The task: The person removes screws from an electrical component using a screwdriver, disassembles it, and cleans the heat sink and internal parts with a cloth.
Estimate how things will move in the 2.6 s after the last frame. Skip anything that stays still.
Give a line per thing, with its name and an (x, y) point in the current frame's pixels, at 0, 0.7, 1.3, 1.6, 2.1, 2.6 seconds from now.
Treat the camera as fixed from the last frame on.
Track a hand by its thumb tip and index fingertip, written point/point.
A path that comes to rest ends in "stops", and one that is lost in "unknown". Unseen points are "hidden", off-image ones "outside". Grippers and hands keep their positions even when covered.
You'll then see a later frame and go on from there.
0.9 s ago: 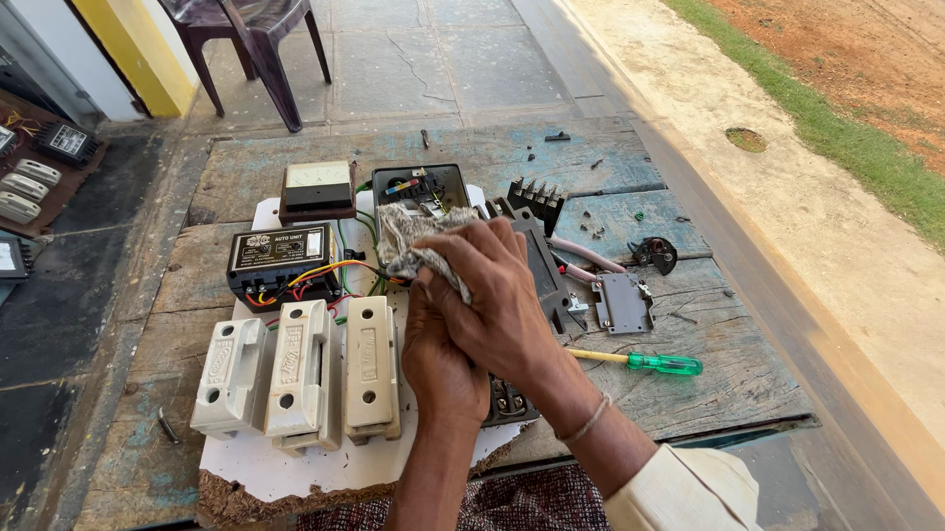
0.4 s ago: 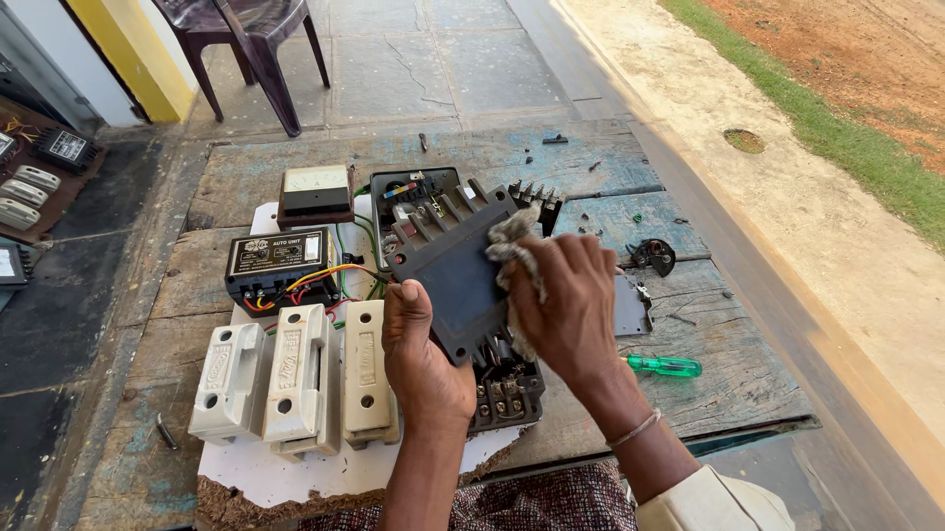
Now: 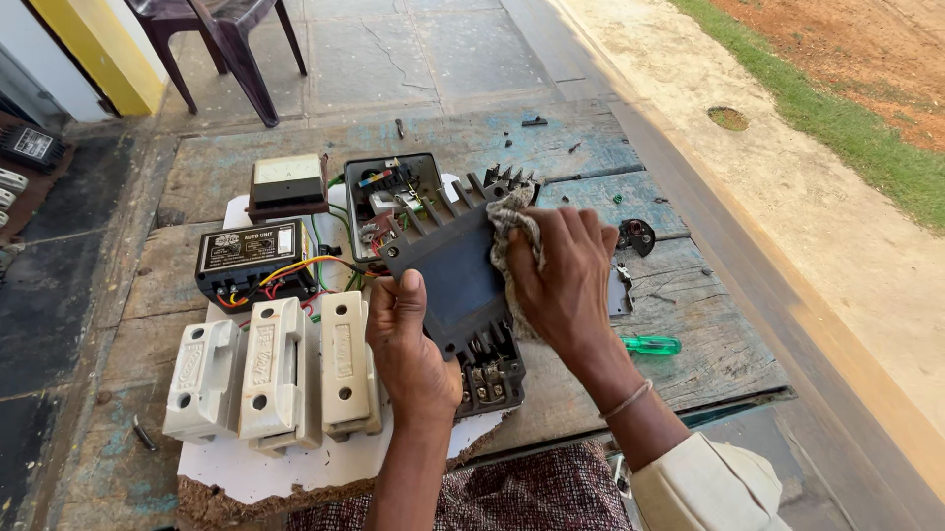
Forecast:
dark grey finned heat sink: (458, 268) (487, 297) (496, 306) (510, 312) (519, 312) (439, 274)
dirty grey cleaning cloth: (512, 243) (535, 241) (574, 239) (563, 267) (544, 277) (522, 288)
left hand: (412, 281)/(421, 307) (456, 316)/(451, 323) (482, 330)/(473, 313) (500, 339)/(489, 320) (502, 343)/(491, 323) (419, 300)/(399, 271)
right hand: (509, 238)/(519, 224) (529, 195)/(537, 186) (577, 171)/(559, 187) (509, 214)/(519, 222) (504, 234)/(513, 234) (539, 229)/(520, 242)

